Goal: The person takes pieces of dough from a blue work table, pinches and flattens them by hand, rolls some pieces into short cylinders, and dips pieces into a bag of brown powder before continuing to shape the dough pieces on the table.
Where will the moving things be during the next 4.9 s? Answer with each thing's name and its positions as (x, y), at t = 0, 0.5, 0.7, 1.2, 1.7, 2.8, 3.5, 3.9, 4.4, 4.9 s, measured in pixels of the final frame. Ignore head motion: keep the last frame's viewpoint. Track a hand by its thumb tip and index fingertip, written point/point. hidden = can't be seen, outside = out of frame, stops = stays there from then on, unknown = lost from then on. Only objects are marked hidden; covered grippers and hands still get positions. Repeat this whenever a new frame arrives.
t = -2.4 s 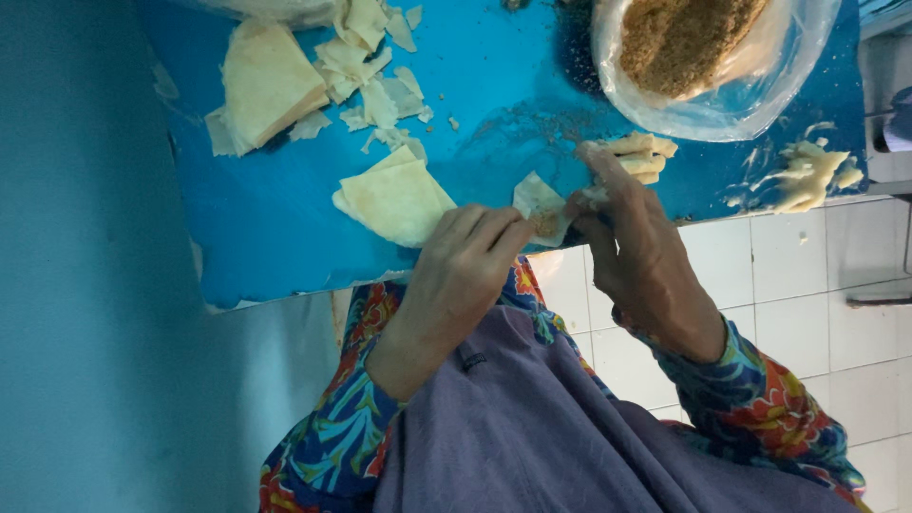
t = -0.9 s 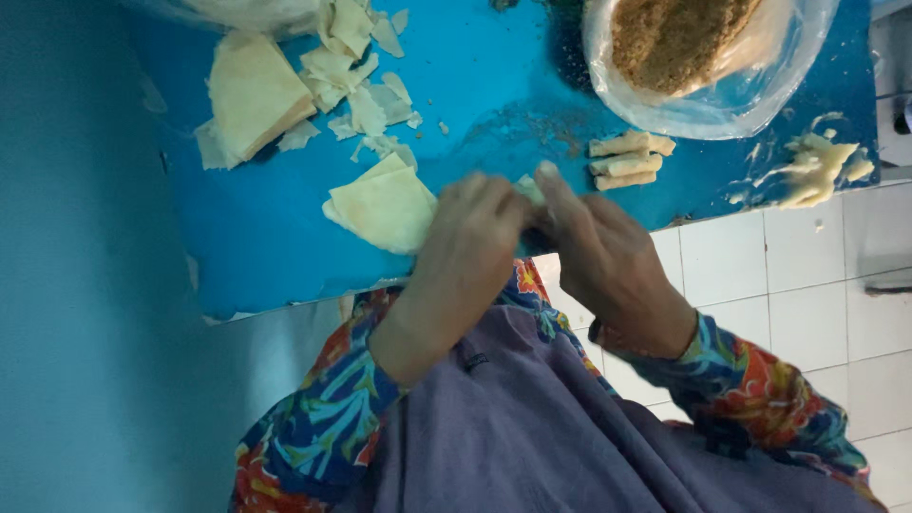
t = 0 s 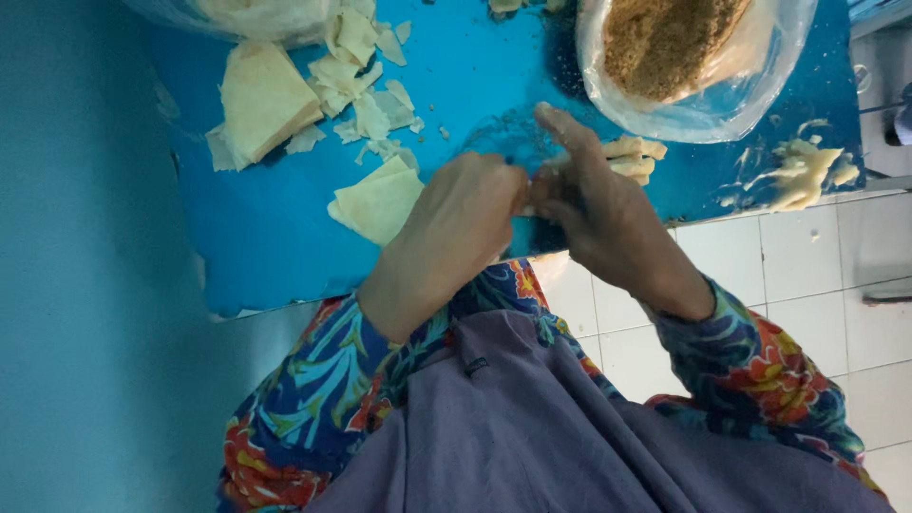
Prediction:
small filled pastry roll: (529, 200) (531, 192) (532, 204) (524, 200) (524, 185) hidden hidden (462, 319) (536, 282) (551, 247)
left hand: (507, 198)/(513, 198) (509, 206)/(510, 197) (508, 212)/(519, 199) (501, 231)/(502, 210) (528, 198)/(496, 116) (458, 255)/(454, 221) (435, 251)/(432, 232) (458, 320)/(468, 307) (508, 280)/(536, 269) (517, 249)/(536, 256)
right hand: (546, 208)/(547, 119) (548, 211)/(542, 152) (547, 213)/(544, 127) (561, 222)/(539, 185) (599, 217)/(558, 146) (581, 242)/(607, 170) (589, 267)/(609, 202) (582, 273)/(601, 204) (554, 276)/(558, 182) (577, 235)/(578, 166)

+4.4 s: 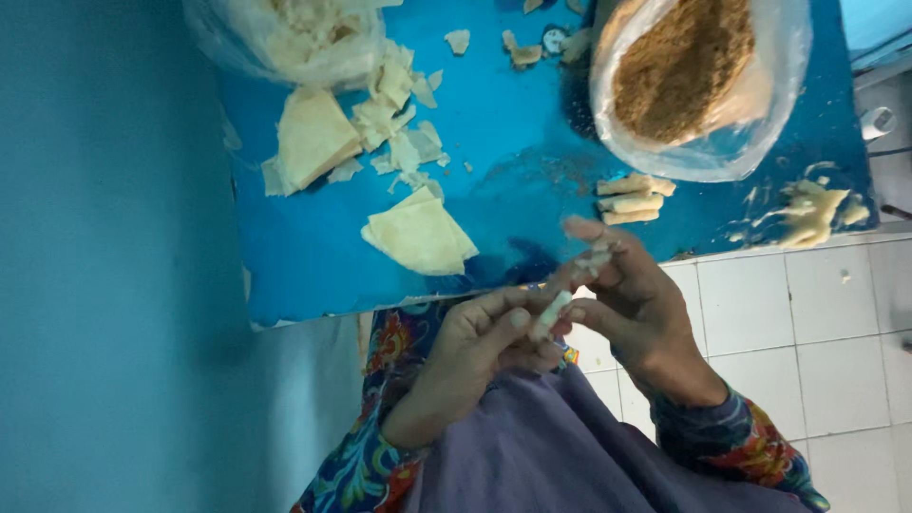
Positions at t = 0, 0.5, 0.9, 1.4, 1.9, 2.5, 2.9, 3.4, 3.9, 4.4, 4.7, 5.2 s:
small filled pastry roll: (550, 315) (564, 282) (571, 281) (553, 296) (554, 306) (555, 304) (550, 302) (540, 302) (550, 297) (547, 287) (540, 255) (523, 252)
left hand: (524, 312)/(550, 303) (532, 283)/(551, 290) (553, 293)/(542, 273) (560, 313)/(539, 275) (554, 321)/(557, 283) (555, 317)/(543, 305) (546, 309)/(537, 302) (541, 306)/(537, 289) (542, 304)/(541, 292) (538, 294)/(536, 278) (535, 289)/(527, 270) (525, 269)/(504, 229)
right hand: (567, 310)/(572, 222) (590, 273)/(592, 208) (580, 294)/(592, 221) (569, 291)/(566, 222) (570, 284)/(540, 251) (571, 299)/(582, 241) (566, 299)/(581, 246) (561, 298)/(580, 237) (562, 288)/(577, 232) (552, 296)/(565, 247) (555, 267)/(564, 231) (539, 254)/(538, 178)

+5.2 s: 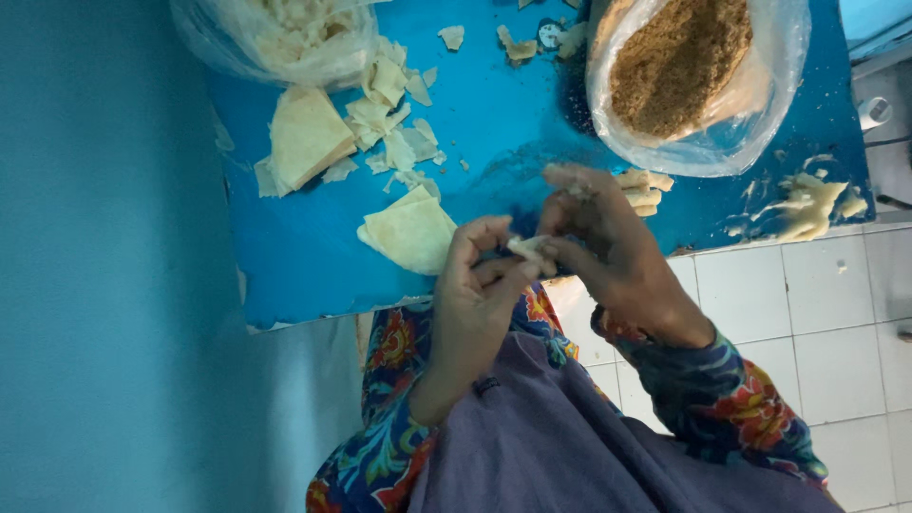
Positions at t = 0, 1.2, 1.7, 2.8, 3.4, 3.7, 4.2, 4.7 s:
left hand: (532, 268)/(511, 228) (525, 261)/(512, 209) (506, 260)/(506, 237) (495, 273)/(512, 239) (513, 266)/(523, 241) (513, 259)/(523, 234) (511, 269)/(521, 248) (509, 270)/(524, 245)
right hand: (546, 252)/(545, 176) (611, 251)/(564, 162) (708, 281)/(809, 213) (644, 280)/(580, 243) (614, 234)/(547, 207) (598, 247)/(533, 232) (625, 263)/(572, 218) (779, 309)/(756, 243)

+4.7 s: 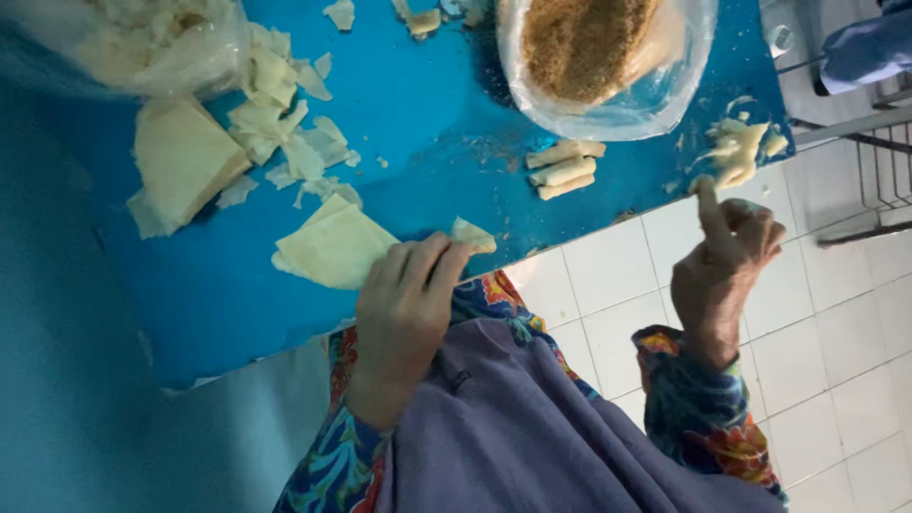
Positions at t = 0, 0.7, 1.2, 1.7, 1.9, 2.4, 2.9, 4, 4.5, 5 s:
small filled pastry roll: (473, 238) (464, 238) (466, 241) (465, 238) (465, 237) (465, 238) (463, 234) (456, 218) (488, 245) (579, 196)
left hand: (454, 270)/(464, 243) (449, 273)/(459, 242) (449, 276)/(457, 243) (455, 266)/(456, 246) (456, 258)/(453, 245) (447, 256)/(452, 239) (456, 250)/(450, 239) (468, 239)/(423, 184) (336, 239)/(315, 230) (338, 248)/(322, 239)
right hand: (718, 255)/(690, 195) (526, 236)/(472, 228) (495, 233)/(449, 211) (491, 255)/(483, 233) (490, 252)/(486, 228) (485, 257)/(475, 215) (480, 241)/(477, 202) (545, 241)/(474, 179) (507, 239)/(508, 196) (578, 210)/(603, 167)

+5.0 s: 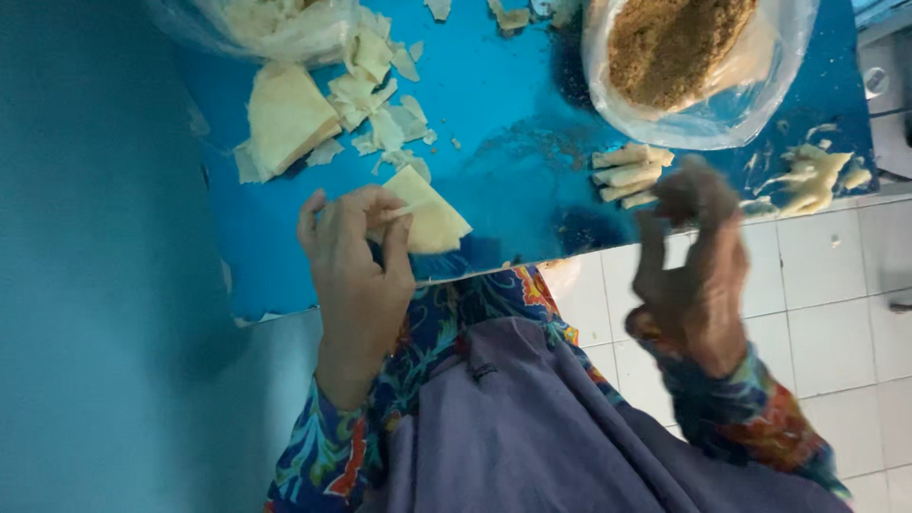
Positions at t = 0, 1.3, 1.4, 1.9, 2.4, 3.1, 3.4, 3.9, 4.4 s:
thin pastry wrapper sheet: (409, 209) (498, 208) (501, 209) (516, 226) (642, 143) (531, 220) (533, 220) (520, 223) (519, 229)
thin pastry wrapper sheet: (403, 212) (496, 208) (499, 210) (496, 233) (416, 208) (403, 209) stops
left hand: (405, 216)/(393, 204) (492, 227)/(470, 183) (490, 226)/(471, 183) (482, 222)/(471, 198) (391, 203)/(377, 182) (505, 263)/(508, 241) (501, 266)/(509, 243) (489, 267)/(503, 246) (491, 266)/(504, 245)
right hand: (638, 212)/(673, 168) (516, 241)/(544, 159) (523, 233)/(549, 150) (537, 223)/(564, 141) (634, 172)/(710, 90) (784, 259)/(751, 208) (738, 250)/(706, 237) (551, 211)/(519, 163) (542, 226)/(506, 187)

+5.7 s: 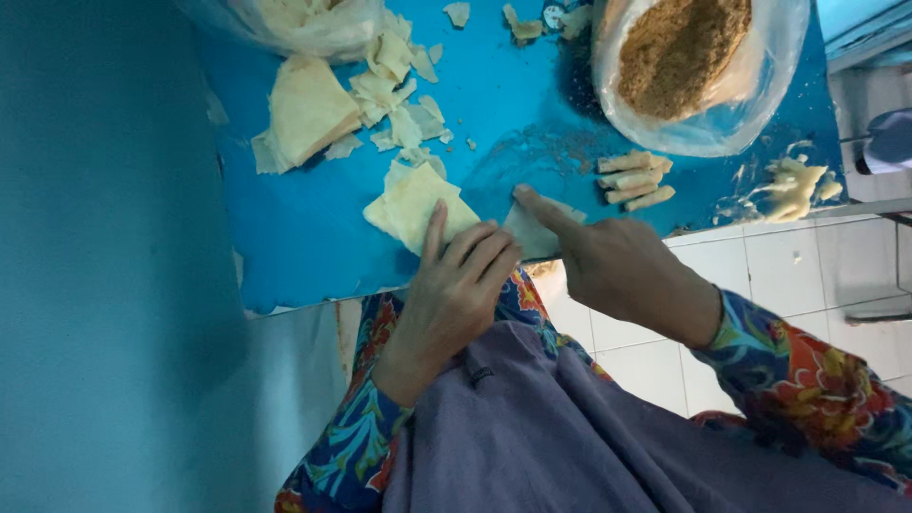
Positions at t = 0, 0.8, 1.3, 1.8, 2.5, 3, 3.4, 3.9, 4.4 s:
left hand: (498, 268)/(513, 250) (507, 253)/(494, 239) (506, 248)/(494, 239) (504, 244)/(499, 239) (507, 265)/(525, 234) (520, 259)/(527, 235) (557, 268)/(562, 223) (506, 250)/(504, 228) (516, 250)/(508, 238)
right hand: (569, 251)/(525, 187) (616, 82)/(642, 31) (596, 169)/(616, 123) (595, 230)/(566, 200) (586, 232)/(564, 176) (632, 85)/(664, 29) (639, 81)/outside (599, 192)/(616, 134) (593, 222)/(585, 174)

